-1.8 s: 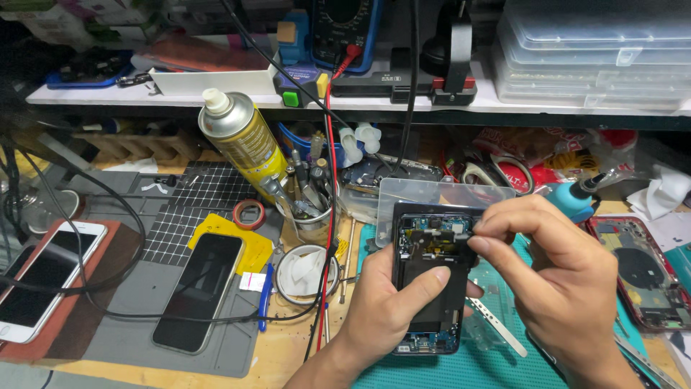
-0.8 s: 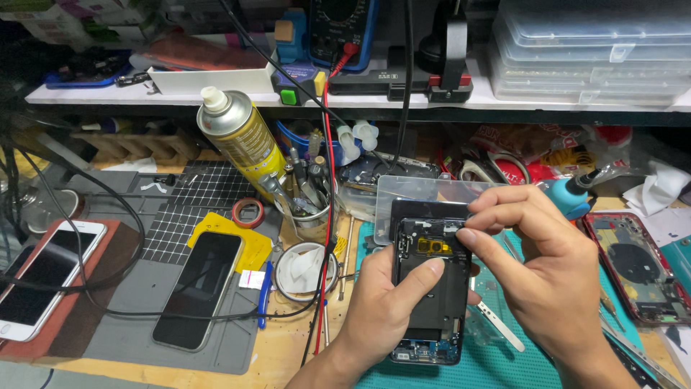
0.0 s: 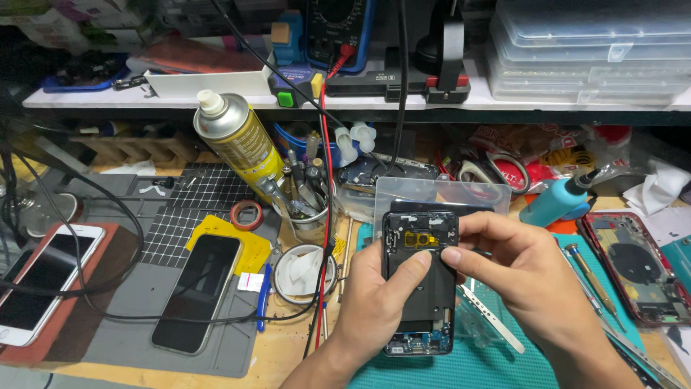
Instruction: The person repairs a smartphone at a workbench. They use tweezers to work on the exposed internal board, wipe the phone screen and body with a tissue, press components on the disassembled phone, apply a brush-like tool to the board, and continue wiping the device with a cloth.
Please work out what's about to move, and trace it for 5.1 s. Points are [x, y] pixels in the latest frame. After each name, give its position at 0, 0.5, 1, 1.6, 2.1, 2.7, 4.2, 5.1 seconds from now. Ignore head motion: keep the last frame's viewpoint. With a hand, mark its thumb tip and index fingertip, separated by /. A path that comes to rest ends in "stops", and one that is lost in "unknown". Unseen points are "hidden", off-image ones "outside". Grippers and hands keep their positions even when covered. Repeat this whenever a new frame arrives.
opened black smartphone with exposed internals: [419, 283] [406, 271] [412, 274] [411, 273] [415, 284] [400, 300] [500, 250] [327, 259]
bronze precision screwdriver: hidden hidden hidden hidden hidden hidden [624, 237] [423, 251]
left hand: [424, 258]/[437, 250] [407, 233]/[430, 231] [418, 246]/[428, 233] [421, 245]/[426, 232] [426, 259]/[432, 246] [410, 273]/[415, 262] [508, 214]/[513, 212] [333, 226]/[340, 220]
right hand: [455, 255]/[448, 234] [455, 233]/[434, 219] [448, 244]/[444, 239] [448, 250]/[440, 246] [455, 259]/[443, 251] [465, 238]/[453, 222] [643, 262]/[647, 253] [411, 269]/[405, 258]

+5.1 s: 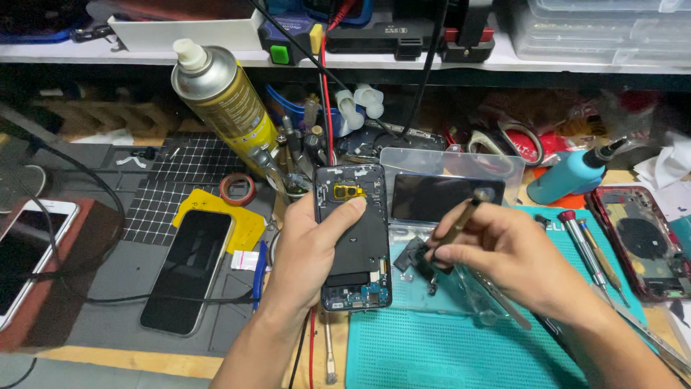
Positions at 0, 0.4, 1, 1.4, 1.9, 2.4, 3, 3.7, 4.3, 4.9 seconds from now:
opened black smartphone with exposed internals: [354, 238] [351, 248] [389, 267] [409, 274] [409, 274] [407, 274] [412, 278] [411, 279] [411, 280] [425, 281]
bronze precision screwdriver: [456, 229] [434, 275] [533, 220] [526, 219] [519, 219] [521, 221] [530, 245] [492, 255] [471, 235] [503, 239]
left hand: [360, 202]/[367, 195] [356, 214]/[365, 206] [397, 232]/[405, 225] [418, 244]/[426, 233] [417, 245]/[425, 230] [415, 247]/[424, 230] [420, 242]/[426, 229] [411, 237]/[417, 225] [407, 239]/[414, 222] [423, 238]/[428, 223]
right hand: [443, 248]/[435, 237] [425, 299]/[421, 289] [512, 235]/[509, 212] [507, 234]/[500, 213] [496, 234]/[491, 212] [495, 236]/[493, 216] [485, 253]/[494, 232] [439, 254]/[494, 199] [450, 246]/[455, 185] [468, 258]/[495, 194]

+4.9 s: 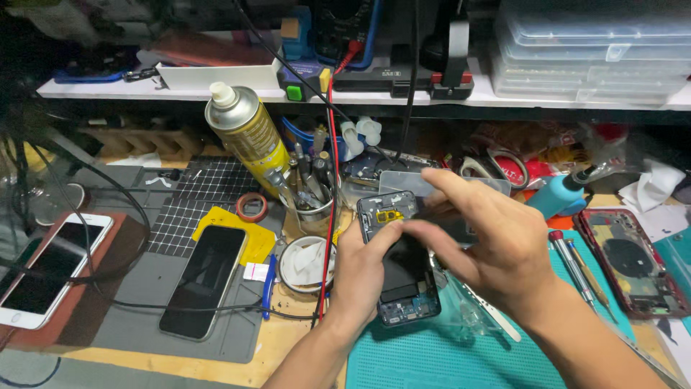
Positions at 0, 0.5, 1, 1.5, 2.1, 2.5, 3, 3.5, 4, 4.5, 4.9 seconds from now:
opened black smartphone with exposed internals: [399, 259] [406, 261] [402, 246] [352, 234] [340, 237] [351, 238] [355, 246] [373, 260] [357, 258] [352, 253] [318, 255]
bronze precision screwdriver: [437, 210] [453, 218] [477, 214] [465, 209] [419, 214] [437, 223] [435, 245] [444, 239] [457, 232] [429, 242] [397, 255]
small dark phone speaker module: [404, 255] [404, 255] [404, 255] [404, 255] [404, 255] [404, 255] [404, 255] [404, 255] [404, 255] [404, 255] [389, 287]
left hand: [397, 225]/[403, 215] [403, 224]/[410, 213] [402, 214]/[405, 204] [347, 200]/[365, 191] [340, 206]/[360, 207] [353, 208]/[371, 206] [360, 215]/[378, 213] [383, 230]/[398, 231] [363, 229]/[380, 219] [354, 222]/[371, 211] [320, 222]/[339, 214]
right hand: [418, 227]/[426, 177] [435, 225]/[446, 179] [465, 223]/[495, 171] [448, 226]/[453, 211] [411, 230]/[412, 217] [433, 239]/[438, 226] [434, 261]/[433, 243] [439, 253]/[442, 239] [448, 251]/[452, 241] [433, 258]/[427, 241] [405, 282]/[394, 258]

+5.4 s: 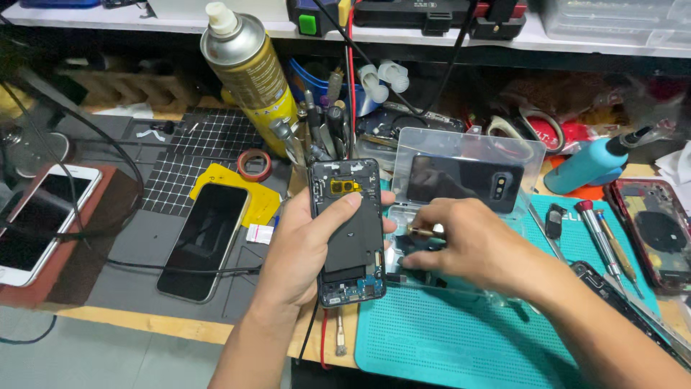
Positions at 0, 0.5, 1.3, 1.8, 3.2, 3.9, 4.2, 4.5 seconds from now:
opened black smartphone with exposed internals: [349, 232] [373, 255] [406, 263] [401, 261] [382, 246] [439, 257] [455, 242] [471, 246]
bronze precision screwdriver: [426, 231] [474, 223] [466, 236] [459, 226] [487, 217] [570, 186] [594, 172] [599, 166]
small dark phone speaker module: [413, 249] [439, 261] [439, 261] [439, 261] [439, 261] hidden hidden hidden
left hand: [356, 195]/[378, 189] [396, 229]/[402, 223] [434, 241]/[442, 225] [423, 239]/[431, 225] [383, 211]/[399, 192] [451, 223]/[466, 187] [473, 209]/[460, 148] [494, 209]/[493, 148]
right hand: [410, 255]/[416, 227] [465, 246]/[462, 227] [460, 250]/[461, 240] [455, 245]/[462, 241] [470, 229]/[472, 221] [602, 177]/[607, 153] [632, 150]/[631, 123] [637, 146]/[621, 142]

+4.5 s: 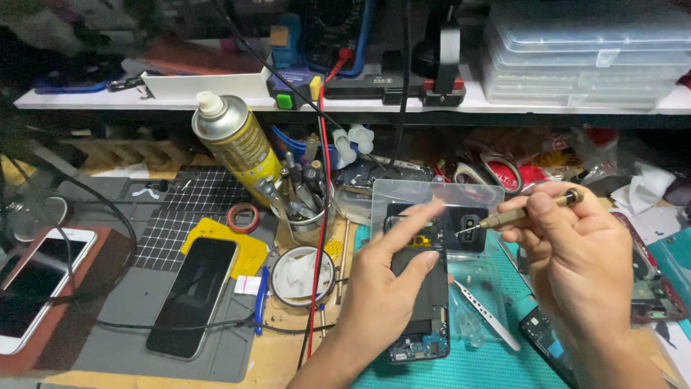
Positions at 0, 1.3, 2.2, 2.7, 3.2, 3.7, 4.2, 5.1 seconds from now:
opened black smartphone with exposed internals: [418, 290] [446, 277] [429, 278] [431, 284] [429, 290] [433, 293] [434, 292] [420, 293]
bronze precision screwdriver: [520, 213] [550, 235] [532, 254] [537, 261] [539, 269] [546, 272] [543, 271] [525, 268]
left hand: [434, 256]/[429, 205] [469, 253]/[462, 247] [452, 254]/[445, 249] [454, 261]/[448, 256] [453, 268]/[446, 260] [457, 270]/[447, 266] [457, 269]/[448, 265] [440, 268]/[432, 220]
right hand: [545, 197]/[534, 193] [561, 228]/[578, 212] [527, 247]/[556, 227] [533, 251]/[566, 234] [537, 261]/[572, 242] [543, 260]/[579, 244] [542, 261]/[576, 243] [513, 259]/[558, 242]

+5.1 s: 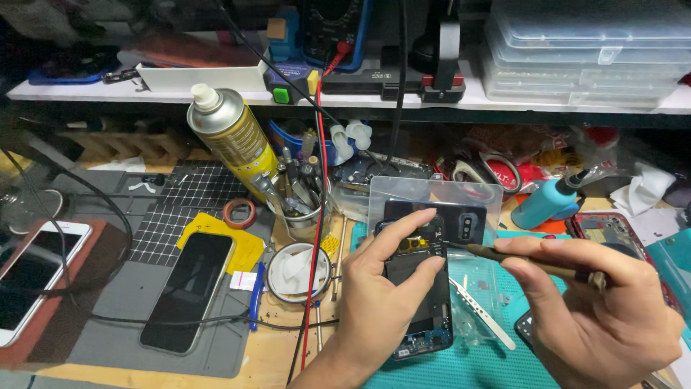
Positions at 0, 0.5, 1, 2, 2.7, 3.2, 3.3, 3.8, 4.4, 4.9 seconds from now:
opened black smartphone with exposed internals: [419, 287] [418, 284] [419, 285] [420, 287] [413, 286] [414, 281] [415, 281] [406, 281] [396, 281] [383, 279]
bronze precision screwdriver: [527, 263] [517, 259] [519, 262] [520, 262] [483, 227] [484, 212] [485, 215] [485, 220] [472, 223] [435, 220]
left hand: [440, 263]/[432, 214] [439, 261]/[429, 207] [440, 262]/[430, 209] [443, 260]/[432, 204] [421, 243]/[406, 192] [426, 240]/[413, 194] [431, 245]/[412, 195] [417, 245]/[412, 202] [404, 238]/[400, 198] [391, 235]/[386, 200]
right hand: [515, 254]/[562, 236] [506, 251]/[547, 228] [509, 266]/[524, 241] [501, 251]/[532, 227] [469, 236]/[503, 180] [474, 224]/[514, 163] [473, 215]/[517, 159] [468, 223]/[502, 165] [446, 229]/[482, 171] [427, 225]/[438, 168]

